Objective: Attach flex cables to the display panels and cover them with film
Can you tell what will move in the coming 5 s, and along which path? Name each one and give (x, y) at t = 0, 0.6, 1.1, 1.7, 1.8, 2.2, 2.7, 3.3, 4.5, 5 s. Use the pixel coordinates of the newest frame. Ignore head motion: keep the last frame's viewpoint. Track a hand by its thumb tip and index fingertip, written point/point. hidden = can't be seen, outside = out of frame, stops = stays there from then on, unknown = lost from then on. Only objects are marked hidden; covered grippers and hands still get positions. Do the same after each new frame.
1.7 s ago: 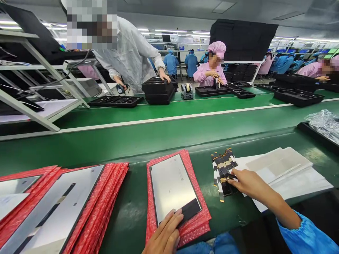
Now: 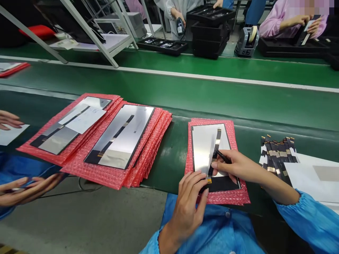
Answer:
black tweezers: (225, 158) (220, 162) (219, 162) (218, 162) (218, 161) (217, 161) (216, 161) (216, 162) (273, 205) (303, 209)
left hand: (205, 193)/(208, 183) (203, 191)/(205, 186) (203, 192)/(205, 186) (203, 192)/(205, 186) (203, 192)/(205, 186) (202, 191)/(204, 186) (204, 191)/(209, 179) (208, 198)/(210, 186) (203, 202)/(223, 208) (199, 199)/(203, 183)
right hand: (212, 165)/(212, 166) (210, 170)/(211, 173) (210, 171)/(210, 173) (210, 171)/(212, 173) (210, 171)/(212, 173) (210, 170)/(210, 173) (209, 171)/(213, 174) (209, 171)/(215, 175) (266, 198)/(260, 213) (284, 211)/(287, 209)

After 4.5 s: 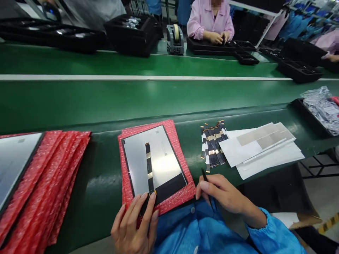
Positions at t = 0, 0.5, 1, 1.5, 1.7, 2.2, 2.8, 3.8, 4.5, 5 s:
black tweezers: (208, 186) (235, 173) (244, 177) (280, 151) (272, 139) (266, 135) (266, 136) (306, 189) (247, 192) (222, 176)
gray adhesive film piece: (248, 138) (248, 138) (248, 138) (248, 138) (248, 138) (248, 138) (248, 138) (271, 157) (204, 179) (178, 189)
left hand: (158, 217)/(171, 213) (148, 219)/(147, 200) (155, 214)/(158, 192) (244, 161)/(249, 154) (246, 166)/(251, 159) (241, 166)/(249, 159) (241, 166)/(250, 160) (263, 128)/(255, 136) (195, 186)/(187, 170) (169, 198)/(166, 208)
right hand: (202, 184)/(199, 200) (225, 182)/(225, 180) (234, 184)/(234, 178) (273, 153)/(268, 151) (265, 138)/(263, 140) (259, 135)/(257, 138) (258, 137)/(259, 144) (282, 186)/(284, 183) (228, 193)/(226, 192) (204, 182)/(205, 188)

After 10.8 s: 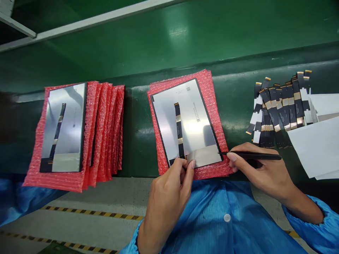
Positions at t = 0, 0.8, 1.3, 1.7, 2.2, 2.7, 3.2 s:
black tweezers: (253, 155) (257, 151) (245, 155) (245, 157) (236, 162) (232, 168) (232, 168)
left hand: (195, 167)/(189, 172) (190, 170)/(177, 180) (205, 176)/(214, 169) (213, 176)/(222, 165) (205, 174)/(211, 161) (198, 180)/(198, 162) (193, 185)/(194, 169)
right hand: (230, 156)/(227, 158) (236, 151)/(231, 150) (232, 152)/(224, 143) (225, 155)/(222, 143) (224, 160)/(216, 149) (230, 166)/(213, 157) (228, 167)/(215, 159)

